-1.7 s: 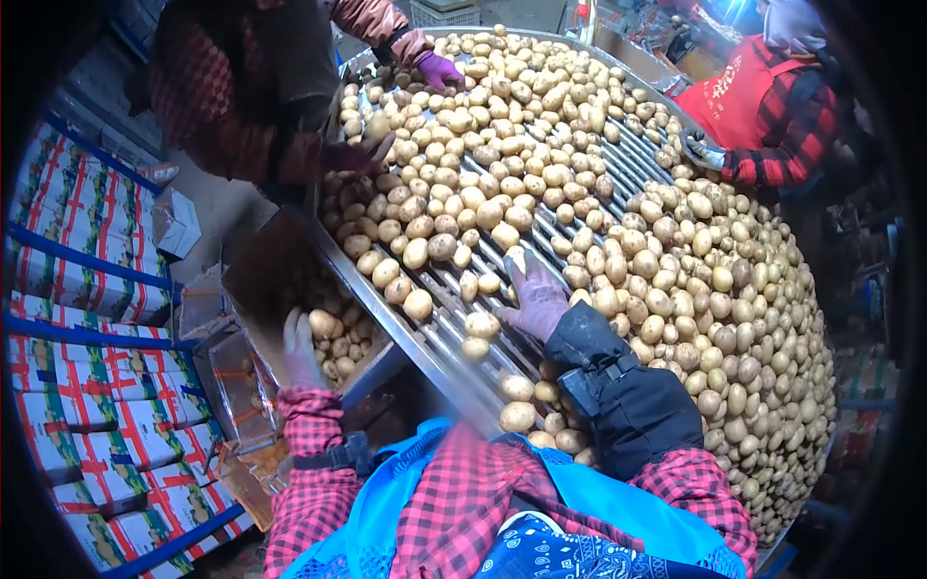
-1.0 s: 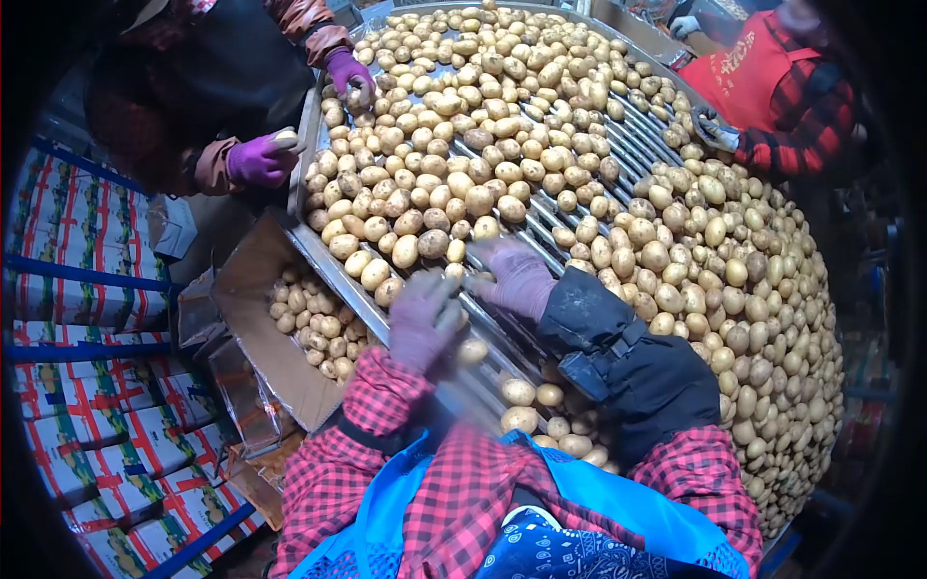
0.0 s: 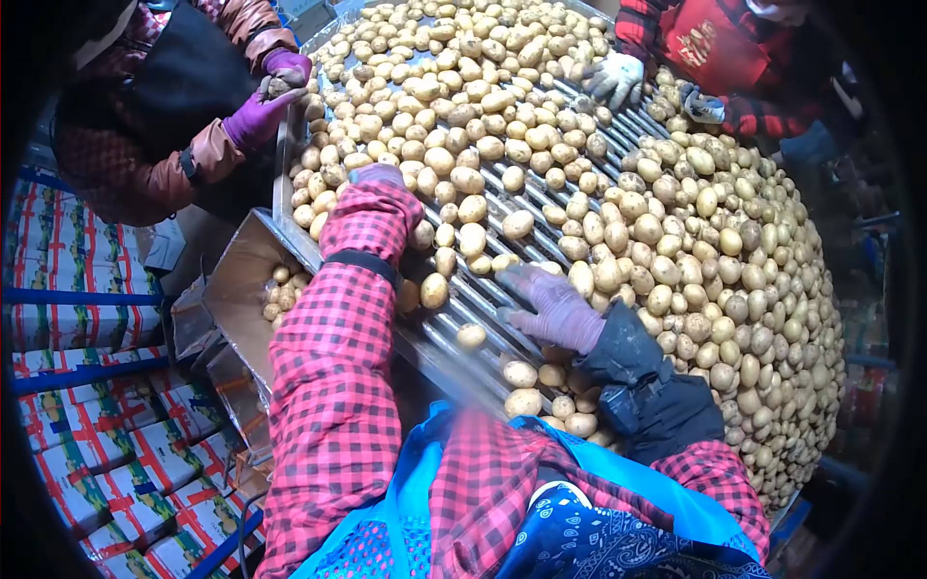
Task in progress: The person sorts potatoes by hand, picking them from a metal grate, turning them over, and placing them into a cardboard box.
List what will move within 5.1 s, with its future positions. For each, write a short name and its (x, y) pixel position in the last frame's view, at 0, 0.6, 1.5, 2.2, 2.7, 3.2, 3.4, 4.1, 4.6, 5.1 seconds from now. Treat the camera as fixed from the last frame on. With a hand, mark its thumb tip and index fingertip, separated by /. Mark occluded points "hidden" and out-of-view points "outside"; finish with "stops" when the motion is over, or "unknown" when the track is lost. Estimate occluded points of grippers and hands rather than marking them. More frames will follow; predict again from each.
large blemished oblong potato: hidden (360, 286) (249, 485) (292, 459) hidden hidden hidden hidden hidden hidden
round brownish potato: hidden (418, 235) (418, 235) (418, 235) (418, 235) (416, 251) (415, 258) (412, 289) (445, 331) hidden
left hand: (399, 197)/(385, 185) (318, 291)/(360, 259) (230, 489)/(231, 462) (269, 468)/(277, 447) (329, 370)/(301, 350) (430, 260)/(432, 221) (427, 235)/(429, 200) (359, 292)/(397, 258) (422, 305)/(460, 295) (468, 352)/(471, 327)
right hand: (505, 318)/(503, 274) (486, 360)/(480, 320) (472, 387)/(456, 353) (461, 399)/(445, 364) (524, 367)/(524, 315) (635, 224)/(668, 191) (583, 183)/(622, 160) (578, 306)/(613, 247) (471, 361)/(480, 289) (464, 392)/(470, 353)

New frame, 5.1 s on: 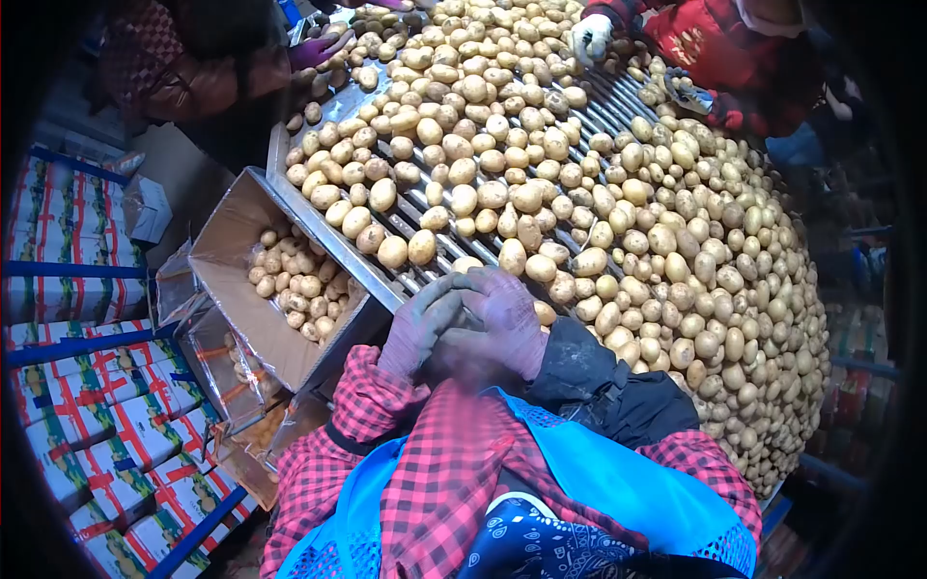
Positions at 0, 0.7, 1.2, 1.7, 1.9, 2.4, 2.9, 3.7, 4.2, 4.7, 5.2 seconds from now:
round yellow potato: (392, 252) (392, 252) (371, 237) (385, 250) (390, 297) (391, 340) hidden hidden hidden hidden hidden
round yellow potato: hidden hidden hidden hidden (486, 159) (396, 295) hidden hidden hidden hidden hidden
oval tan potato: hidden hidden hidden hidden hidden hidden hidden hidden hidden (377, 291) (292, 305)
left hand: (456, 301)/(459, 280) (281, 285)/(278, 275) (400, 247)/(398, 230) (368, 247)/(385, 216) (363, 266)/(401, 250) (373, 311)/(401, 273) (447, 295)/(440, 255) (417, 243)/(411, 206) (455, 187)/(444, 156) (350, 278)/(385, 259) (262, 297)/(287, 275)
right hand: (452, 340)/(459, 300) (513, 230)/(525, 187) (497, 165)/(496, 154) (470, 186)/(481, 168) (502, 154)/(478, 156) (445, 337)/(428, 303) (555, 139)/(556, 113) (497, 197)/(491, 162) (548, 192)/(514, 225) (517, 226)/(492, 235) (694, 242)/(711, 219)

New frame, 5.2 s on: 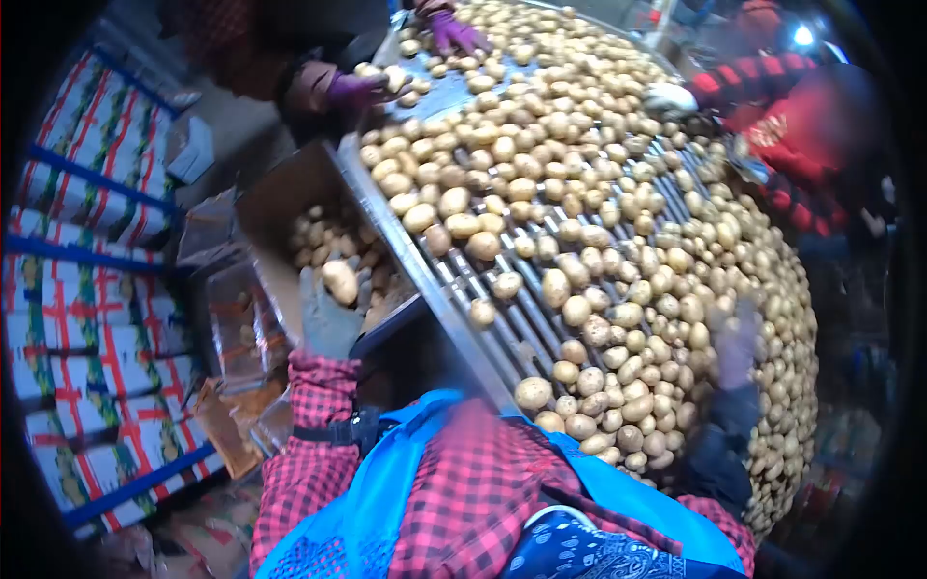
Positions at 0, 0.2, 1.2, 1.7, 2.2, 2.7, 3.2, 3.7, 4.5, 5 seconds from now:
oval tan potato: (340, 282) (349, 283) (361, 343) (171, 410) hidden hidden hidden hidden hidden hidden
left hand: (312, 266)/(342, 252) (318, 270)/(340, 255) (321, 332)/(350, 307) (163, 403)/(163, 403) (579, 403)/(608, 368) (612, 200)/(615, 176) (396, 196)/(408, 179) (333, 290)/(327, 268) (512, 189)/(498, 159) (546, 240)/(537, 202)
right hand: (722, 316)/(741, 299) (753, 366)/(766, 358) (623, 294)/(636, 266) (705, 352)/(714, 334) (592, 389)/(613, 335) (607, 206)/(620, 183) (648, 281)/(653, 258) (601, 318)/(621, 282) (542, 211)/(564, 173) (533, 144)/(549, 123)

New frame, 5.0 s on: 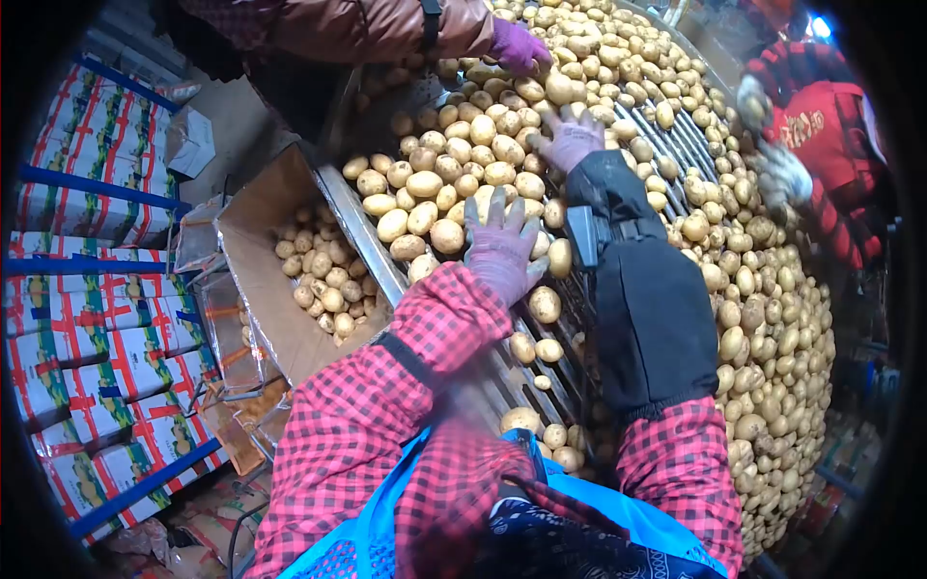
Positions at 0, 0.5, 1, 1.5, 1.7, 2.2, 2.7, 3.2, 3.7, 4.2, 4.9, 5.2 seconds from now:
large oblong potato: hidden hidden hidden (170, 351) (121, 454) hidden hidden hidden hidden hidden hidden hidden
left hand: (541, 259)/(532, 215) (457, 275)/(448, 238) (424, 167)/(414, 129) (179, 364)/(135, 335) (128, 461)/(100, 454) (283, 279)/(279, 258) (343, 230)/(334, 218) (226, 310)/(193, 284) (471, 339)/(463, 282) (477, 279)/(471, 221) (630, 536)/(730, 506) outside
right hand: (531, 141)/(551, 115) (533, 335)/(557, 287) (513, 340)/(549, 293) (479, 328)/(490, 280) (487, 323)/(490, 279) (479, 325)/(487, 279) (478, 329)/(489, 280) (481, 327)/(494, 280) (470, 295)/(480, 238) (516, 281)/(531, 222) (629, 298)/(641, 281) (506, 205)/(507, 189)

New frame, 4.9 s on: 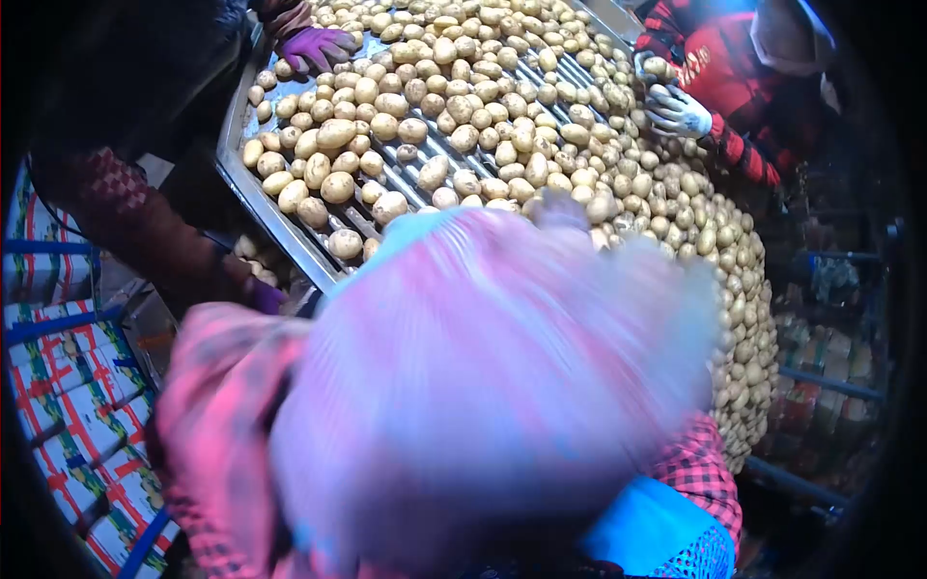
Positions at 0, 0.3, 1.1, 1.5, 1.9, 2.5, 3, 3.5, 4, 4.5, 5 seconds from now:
small brownish potato: hidden hidden hidden (386, 328) (368, 364) hidden hidden hidden hidden hidden hidden
left hand: (589, 375)/(683, 302) (531, 508)/(668, 455) (362, 266)/(413, 255) (372, 300)/(408, 293) (367, 351)/(377, 305) (93, 302)/(96, 296) (561, 345)/(580, 294) (508, 186)/(507, 159) (342, 122)/(336, 109) (142, 375)/(159, 336) (157, 413)/(152, 405)
right hand: (534, 224)/(543, 206) (398, 160)/(397, 145) (451, 276)/(446, 222) (460, 327)/(466, 305) (390, 359)/(378, 311) (506, 344)/(510, 306) (615, 246)/(650, 228) (529, 132)/(557, 107) (450, 277)/(467, 220) (500, 305)/(496, 277) (461, 333)/(469, 297)

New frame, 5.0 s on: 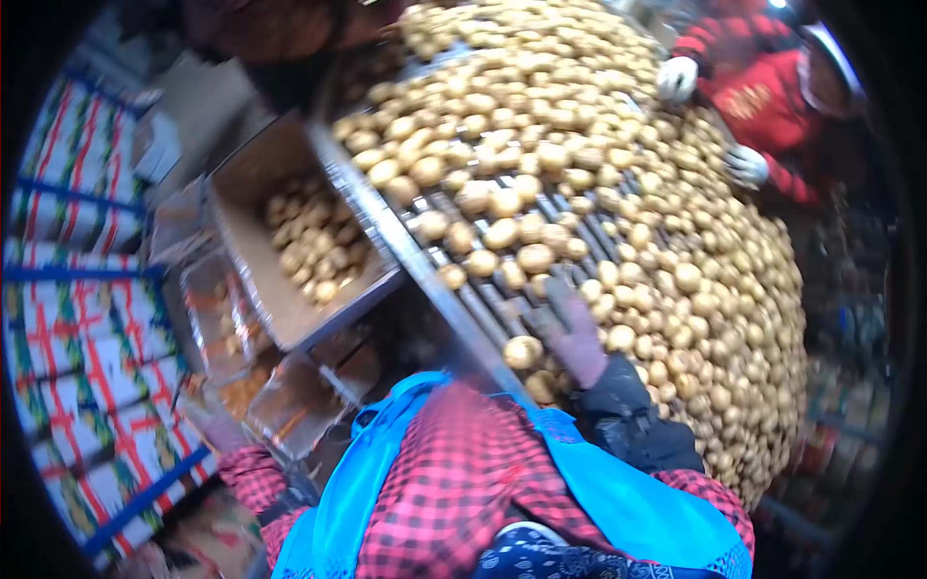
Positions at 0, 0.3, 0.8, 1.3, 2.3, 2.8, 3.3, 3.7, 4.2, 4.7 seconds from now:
pale blemished potato: hidden hidden (471, 180) (420, 255) (258, 375) hidden hidden hidden hidden hidden
round pale yellow potato: hidden hidden hidden (529, 225) (240, 346) hidden hidden hidden hidden hidden
left hand: (198, 367)/(193, 359) (504, 205)/(498, 155) (479, 191)/(473, 158) (407, 236)/(432, 224) (278, 378)/(247, 361) (443, 287)/(433, 249) (553, 266)/(561, 223) (556, 208)/(570, 186) (553, 186)/(550, 184) (554, 181)/(554, 173)
right hand: (537, 317)/(547, 285) (590, 266)/(607, 232) (539, 154)/(541, 129) (510, 240)/(502, 215) (582, 268)/(535, 262) (664, 384)/(694, 373) (636, 310)/(679, 291) (610, 242)/(608, 240) (599, 224)/(595, 220) (609, 239)/(610, 224)

